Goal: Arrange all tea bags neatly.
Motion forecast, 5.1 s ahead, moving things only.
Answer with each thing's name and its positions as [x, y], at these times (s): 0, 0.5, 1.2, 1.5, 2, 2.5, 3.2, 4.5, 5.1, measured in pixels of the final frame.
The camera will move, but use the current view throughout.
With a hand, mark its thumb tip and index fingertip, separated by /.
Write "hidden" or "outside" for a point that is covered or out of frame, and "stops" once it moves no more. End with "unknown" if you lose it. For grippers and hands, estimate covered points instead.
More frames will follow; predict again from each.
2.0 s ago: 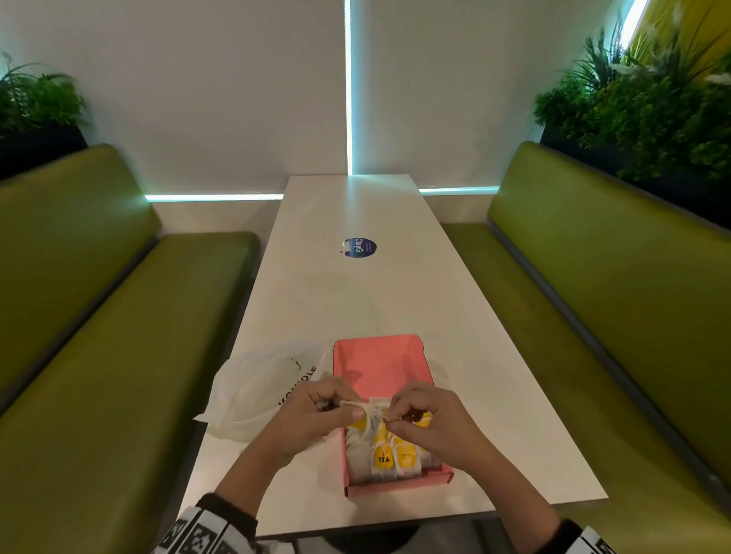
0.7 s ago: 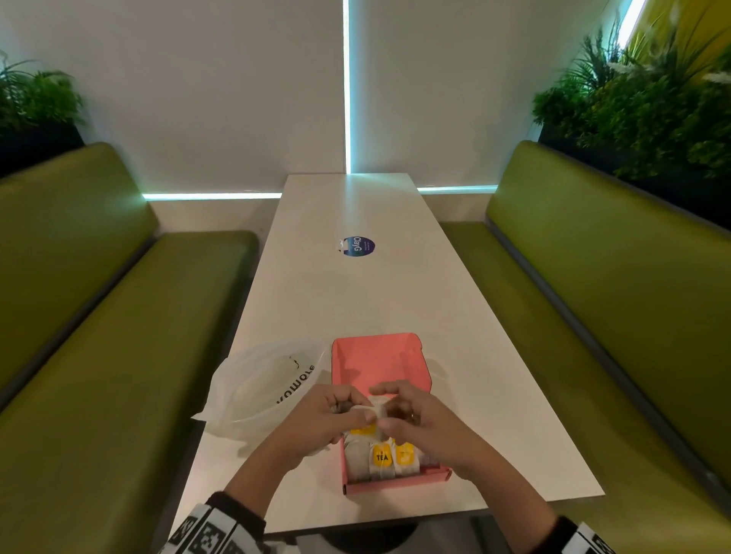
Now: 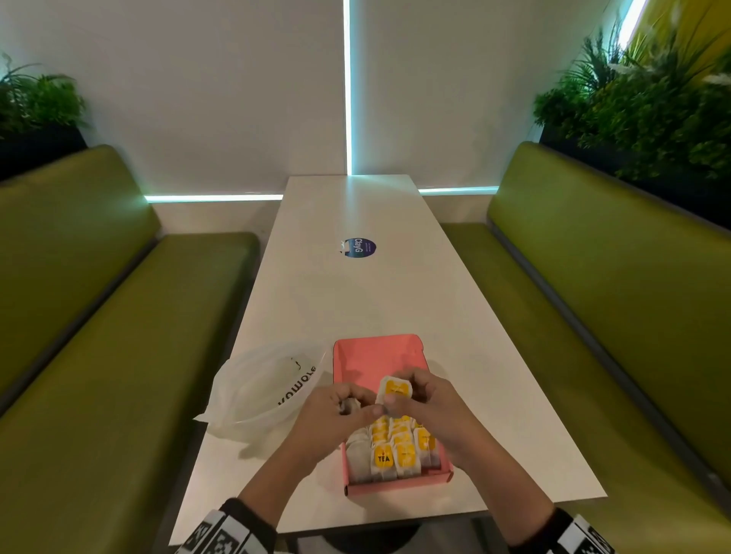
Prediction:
tea bag with yellow tag: [394, 392] [401, 385] [407, 385] [403, 404] [410, 428] hidden hidden hidden hidden
left hand: [382, 408]/[377, 404] [382, 402]/[378, 390] [370, 392]/[375, 386] [401, 420]/[398, 400] [407, 442]/[401, 418] [388, 479]/[395, 470] [391, 475]/[393, 467] [382, 448]/[388, 383] [385, 418]/[386, 414]
right hand: [383, 397]/[386, 388] [394, 382]/[400, 387] [401, 392]/[403, 386] [401, 414]/[402, 409] [416, 431]/[419, 425] [445, 447]/[431, 451] [439, 465]/[433, 478] [386, 422]/[390, 423] [403, 413]/[409, 414]

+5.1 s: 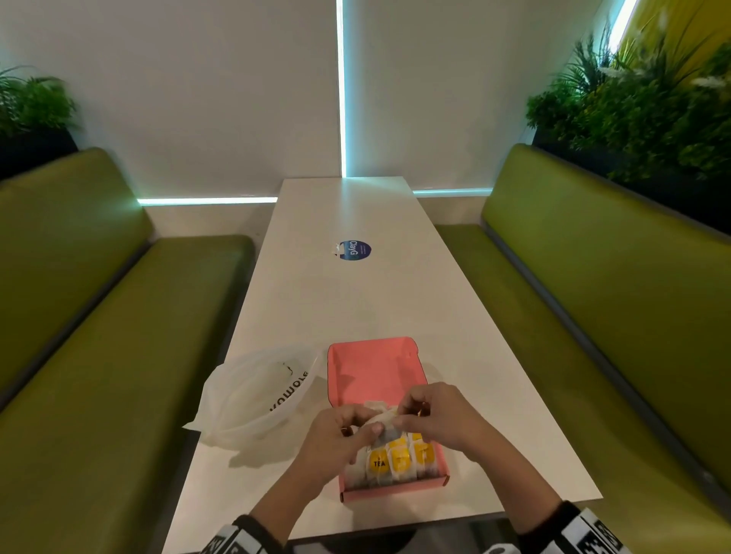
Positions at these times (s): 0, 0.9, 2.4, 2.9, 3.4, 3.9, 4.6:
tea bag with yellow tag: [384, 421] [397, 443] [400, 408] [402, 402] [402, 411] [400, 386] [397, 374]
left hand: [380, 422]/[382, 419] [389, 443]/[393, 438] [381, 446]/[388, 444] [376, 417]/[380, 416] [373, 432]/[373, 429] [378, 424]/[393, 407] [372, 420]/[389, 408]
right hand: [398, 417]/[404, 419] [400, 434]/[408, 435] [402, 407]/[406, 408] [403, 400]/[401, 402] [401, 407]/[405, 409] [403, 381]/[404, 388] [402, 372]/[403, 377]

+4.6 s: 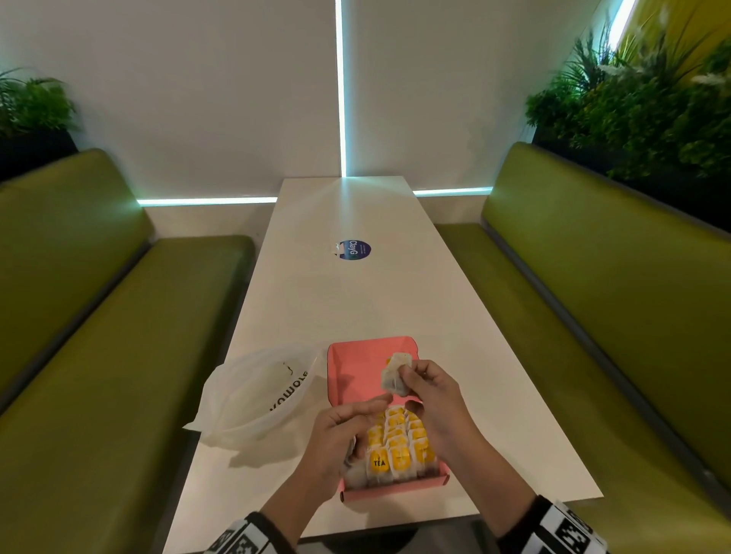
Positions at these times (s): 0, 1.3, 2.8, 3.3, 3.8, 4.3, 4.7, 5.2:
tea bag with yellow tag: [396, 374] [385, 401] [378, 396] [392, 397] [401, 402] [429, 436] [431, 442] [433, 466]
left hand: [372, 419]/[389, 407] [368, 398]/[371, 383] [370, 401]/[371, 384] [361, 383]/[369, 387] [405, 411]/[405, 418] [425, 462]/[416, 441] [420, 453]/[416, 429] [418, 447]/[413, 442]
right hand: [402, 371]/[402, 377] [387, 395]/[390, 403] [380, 391]/[387, 365] [400, 393]/[397, 383] [397, 419]/[395, 387] [428, 438]/[427, 435] [429, 436]/[437, 440] [424, 472]/[416, 463]

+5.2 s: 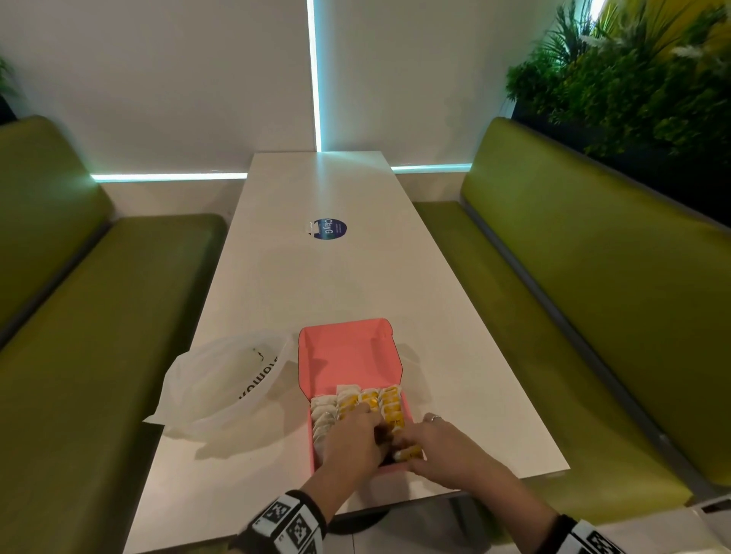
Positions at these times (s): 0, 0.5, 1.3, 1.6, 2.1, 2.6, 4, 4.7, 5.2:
tea bag with yellow tag: [405, 451] [398, 455] [394, 441] stops
tea bag with yellow tag: hidden hidden hidden hidden [330, 404] [355, 375] [367, 385] [368, 396] [374, 401]
left hand: [392, 429]/[387, 425] [390, 427]/[386, 421] [382, 413]/[382, 401] [349, 382]/[358, 389] [315, 347]/[345, 350] [348, 378]/[342, 354] [352, 391]/[356, 372] [339, 374]/[345, 375] [347, 381]/[352, 378]
right hand: [397, 455]/[390, 446] [397, 444]/[393, 448] [398, 432]/[389, 425] [387, 416]/[388, 413] [351, 399]/[359, 409] [363, 389]/[363, 379] [367, 374]/[377, 380] [366, 383]/[373, 389] [369, 384]/[378, 397]

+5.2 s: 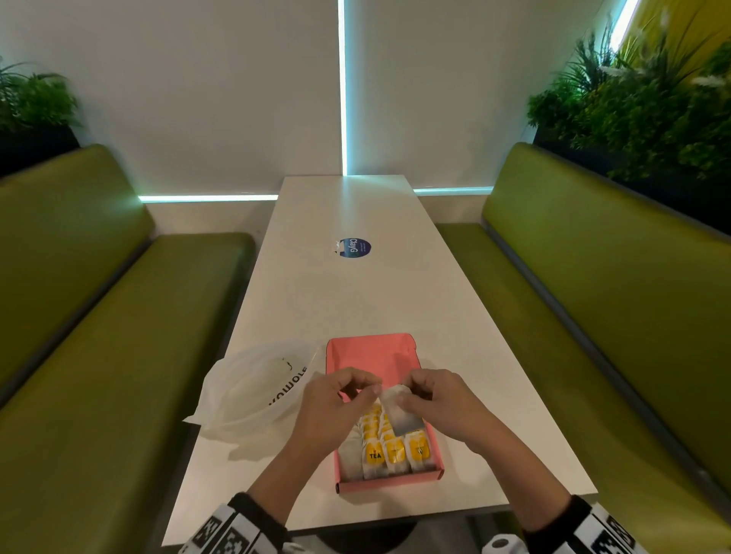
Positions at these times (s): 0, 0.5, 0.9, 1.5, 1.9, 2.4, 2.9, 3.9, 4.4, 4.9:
tea bag with yellow tag: [401, 409] [408, 380] [405, 374] [406, 373] [413, 364] [404, 362] [387, 387] [356, 463] [352, 463] [355, 453]
left hand: [375, 389]/[381, 385] [386, 402]/[395, 403] [402, 415]/[415, 396] [402, 413]/[417, 393] [402, 412]/[417, 381] [398, 389]/[404, 358] [383, 386]/[391, 385] [349, 436]/[351, 441] [351, 436]/[350, 441] [349, 410]/[347, 414]
right hand: [396, 392]/[405, 405] [405, 370]/[403, 377] [407, 364]/[401, 367] [410, 364]/[405, 360] [417, 352]/[411, 347] [404, 355]/[403, 363] [394, 388]/[396, 359] [357, 460]/[359, 453] [361, 462]/[372, 468] [365, 429]/[370, 423]

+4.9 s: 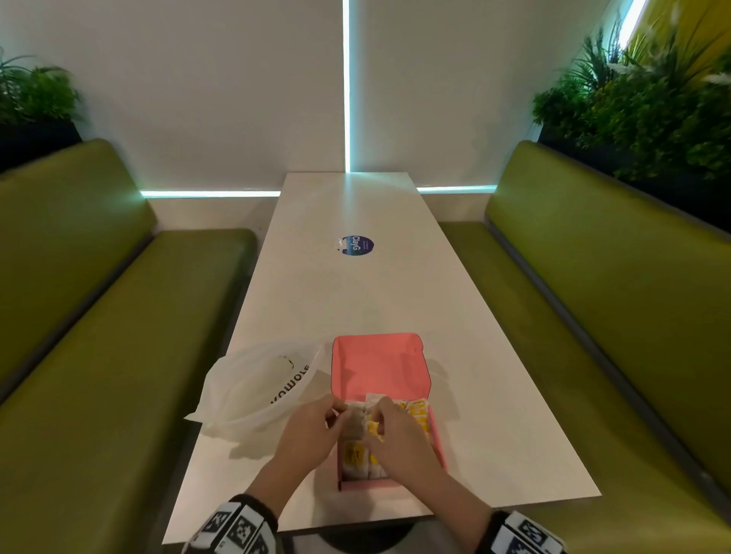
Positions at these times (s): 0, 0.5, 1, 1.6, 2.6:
pink cardboard box: [386, 404] [385, 400] [379, 359] stops
white plastic bag: [257, 387] [257, 387] [257, 387] [257, 387] [120, 519]
left hand: [351, 409]/[349, 413] [364, 476]/[362, 465] [351, 406]/[356, 404] [256, 408]/[261, 370] [197, 547]/[146, 488]
right hand: [367, 429]/[372, 423] [437, 454]/[427, 460] [425, 404]/[415, 403] [323, 400]/[310, 373] outside/[142, 505]

